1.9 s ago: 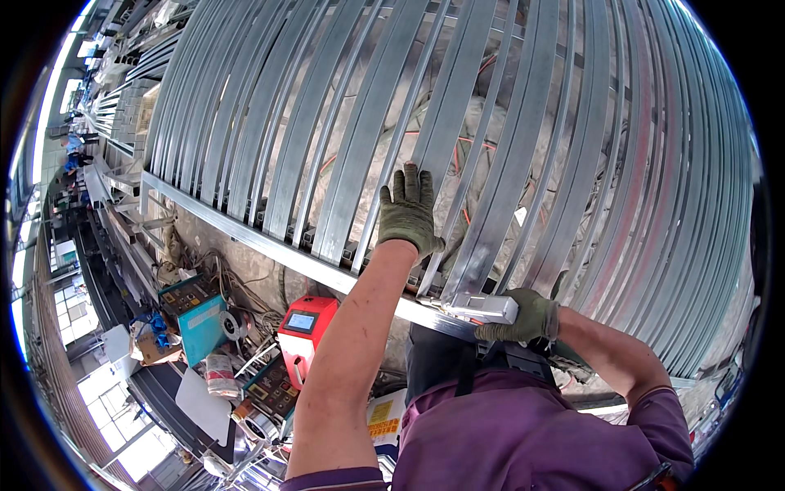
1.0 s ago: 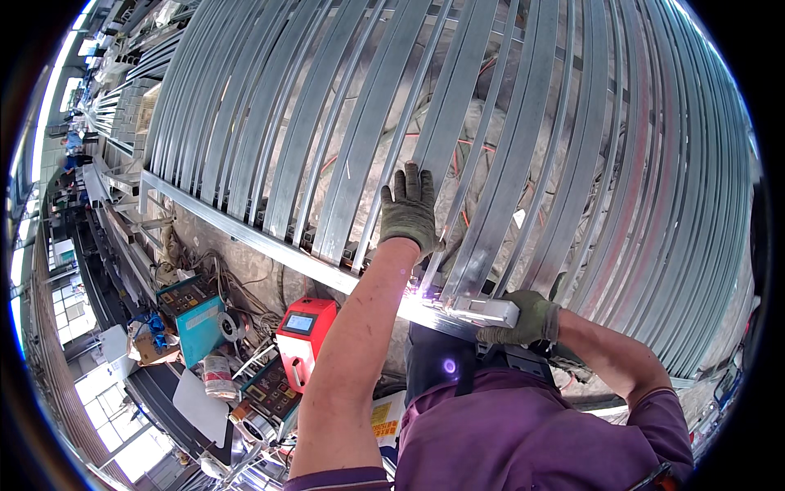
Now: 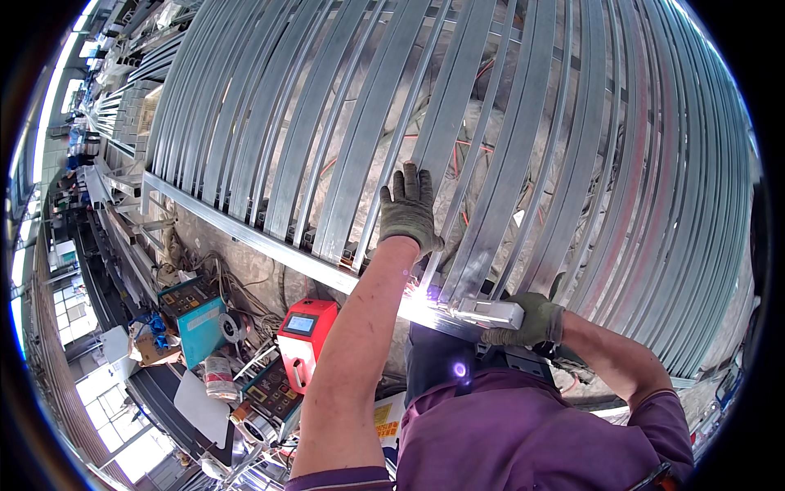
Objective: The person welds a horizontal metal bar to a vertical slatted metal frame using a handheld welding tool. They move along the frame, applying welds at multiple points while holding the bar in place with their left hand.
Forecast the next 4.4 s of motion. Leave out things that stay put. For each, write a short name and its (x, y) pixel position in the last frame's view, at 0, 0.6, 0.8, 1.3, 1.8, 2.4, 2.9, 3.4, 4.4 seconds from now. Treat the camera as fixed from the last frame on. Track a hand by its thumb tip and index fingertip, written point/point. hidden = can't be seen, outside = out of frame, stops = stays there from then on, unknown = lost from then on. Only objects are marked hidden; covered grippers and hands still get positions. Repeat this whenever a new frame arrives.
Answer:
silver handheld laser welding gun: (491, 313) (503, 316) (494, 313) (463, 300) (439, 294) (439, 296) (441, 297) (445, 298) (451, 300)
right hand: (487, 345)/(494, 324) (497, 349)/(503, 326) (486, 348)/(494, 322) (455, 335)/(468, 314) (430, 326)/(441, 303) (431, 333)/(449, 310) (433, 332)/(453, 309) (436, 331)/(456, 312) (443, 332)/(460, 315)

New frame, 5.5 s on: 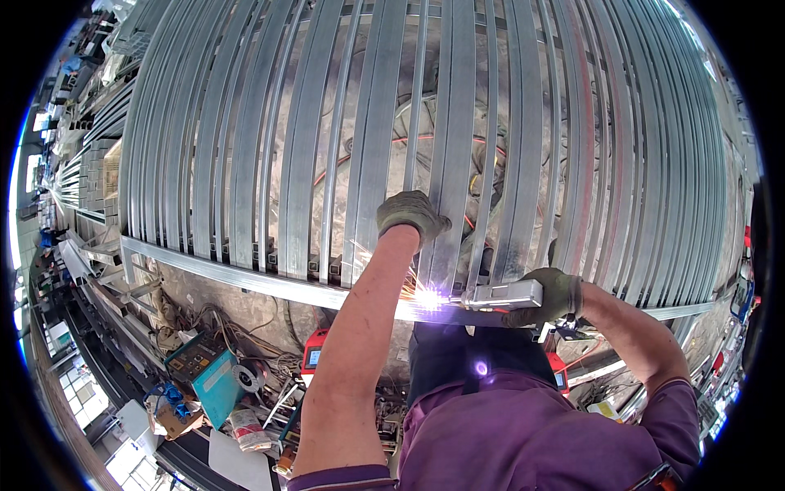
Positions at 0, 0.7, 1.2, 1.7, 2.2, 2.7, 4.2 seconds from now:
silver handheld laser welding gun: (505, 295) (508, 295) (511, 295) (514, 296) (516, 296) (520, 296) (489, 298)
left hand: (446, 226)/(417, 213) (446, 226)/(417, 213) (446, 226)/(417, 213) (447, 225)/(416, 213) (446, 225)/(417, 214) (449, 223)/(416, 216) (416, 215)/(400, 218)
right hand: (509, 329)/(517, 305) (513, 328)/(520, 305) (515, 328)/(522, 307) (518, 329)/(524, 307) (521, 328)/(521, 306) (524, 329)/(523, 305) (490, 332)/(496, 309)

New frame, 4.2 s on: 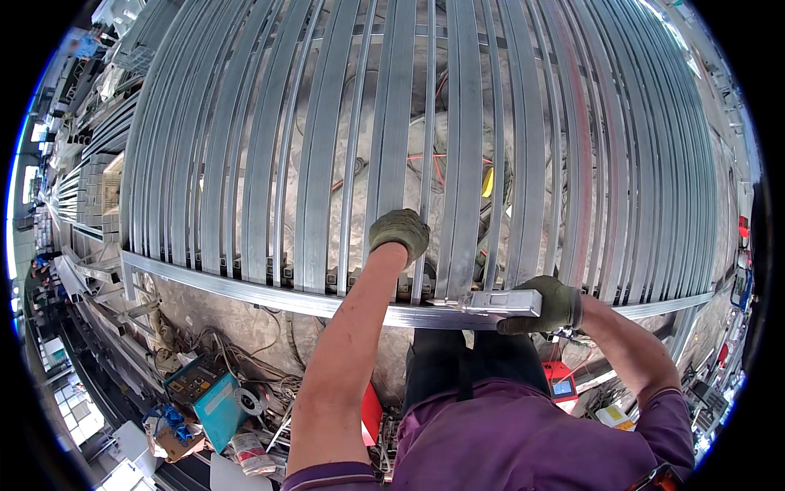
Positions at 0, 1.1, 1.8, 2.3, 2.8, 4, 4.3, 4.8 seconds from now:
silver handheld laser welding gun: (502, 302) (487, 296) (488, 296) (489, 296) (491, 296) (495, 297) (513, 308) (568, 323)
left hand: (426, 228)/(410, 232) (425, 228)/(407, 232) (423, 226)/(407, 231) (423, 227)/(409, 231) (424, 227)/(409, 231) (426, 226)/(409, 231) (427, 227)/(409, 233) (392, 222)/(370, 226)
right hand: (506, 334)/(509, 313) (488, 325)/(489, 310) (490, 325)/(491, 310) (492, 328)/(493, 309) (494, 327)/(497, 311) (500, 327)/(500, 310) (514, 339)/(517, 318) (553, 351)/(552, 326)

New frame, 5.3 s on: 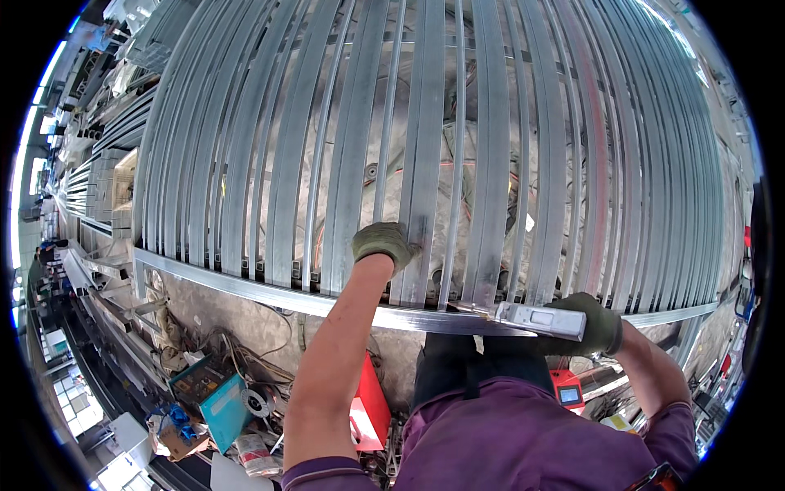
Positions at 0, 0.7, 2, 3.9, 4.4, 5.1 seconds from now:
silver handheld laser welding gun: (537, 319) (465, 295) (461, 297) (469, 295) (472, 295) (476, 295)
right hand: (540, 353)/(537, 329) (467, 329)/(464, 309) (466, 332)/(462, 309) (472, 331)/(469, 305) stops

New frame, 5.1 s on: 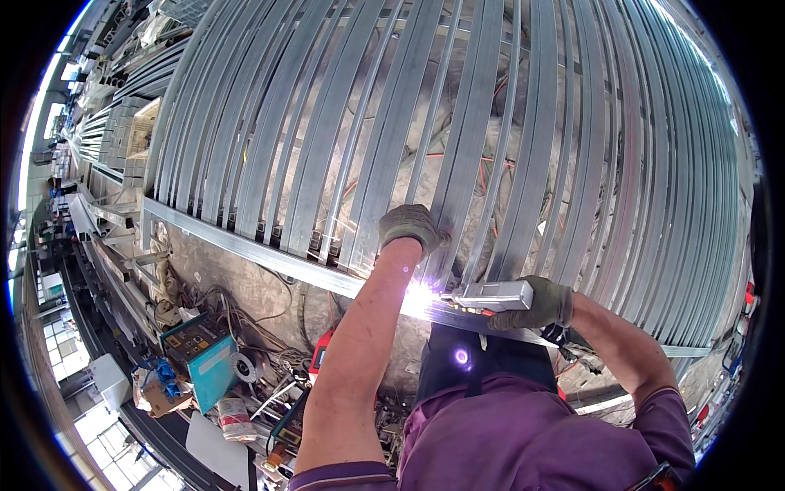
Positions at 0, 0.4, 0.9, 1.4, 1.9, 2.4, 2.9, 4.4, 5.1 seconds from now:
silver handheld laser welding gun: (495, 295) (497, 295) (498, 295) (500, 297) (504, 297) (506, 298) (507, 299) (511, 302) (518, 306)
left hand: (451, 237)/(419, 228) (450, 238)/(418, 228) (451, 236)/(417, 225) (451, 236)/(417, 226) (452, 236)/(418, 226) (450, 236)/(417, 226) (451, 237)/(418, 226) (449, 235)/(414, 222) (440, 236)/(404, 219)
right hand: (494, 331)/(491, 303) (496, 328)/(491, 297) (498, 332)/(496, 303) (500, 332)/(497, 303) (502, 333)/(497, 304) (504, 332)/(500, 307) (508, 333)/(502, 306) (509, 335)/(503, 312) (513, 338)/(514, 319)

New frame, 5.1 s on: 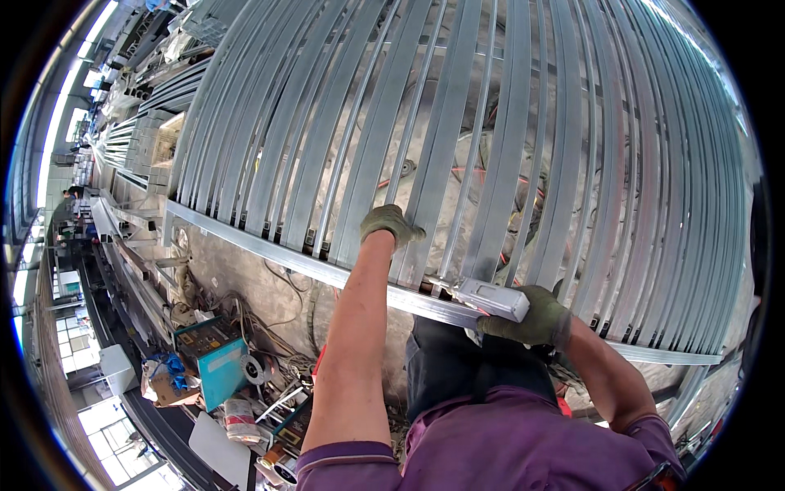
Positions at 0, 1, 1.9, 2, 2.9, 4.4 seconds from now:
silver handheld laser welding gun: (491, 298) (461, 311) (463, 290) (463, 297) (458, 305) (435, 288)
left hand: (424, 237)/(393, 223) (383, 230)/(379, 229) (428, 253)/(393, 239) (434, 255)/(385, 231) (443, 254)/(382, 223) (397, 233)/(385, 230)
right hand: (482, 327)/(489, 312) (442, 344)/(453, 317) (458, 320)/(468, 304) (460, 324)/(470, 311) (457, 331)/(461, 313) (430, 312)/(441, 301)

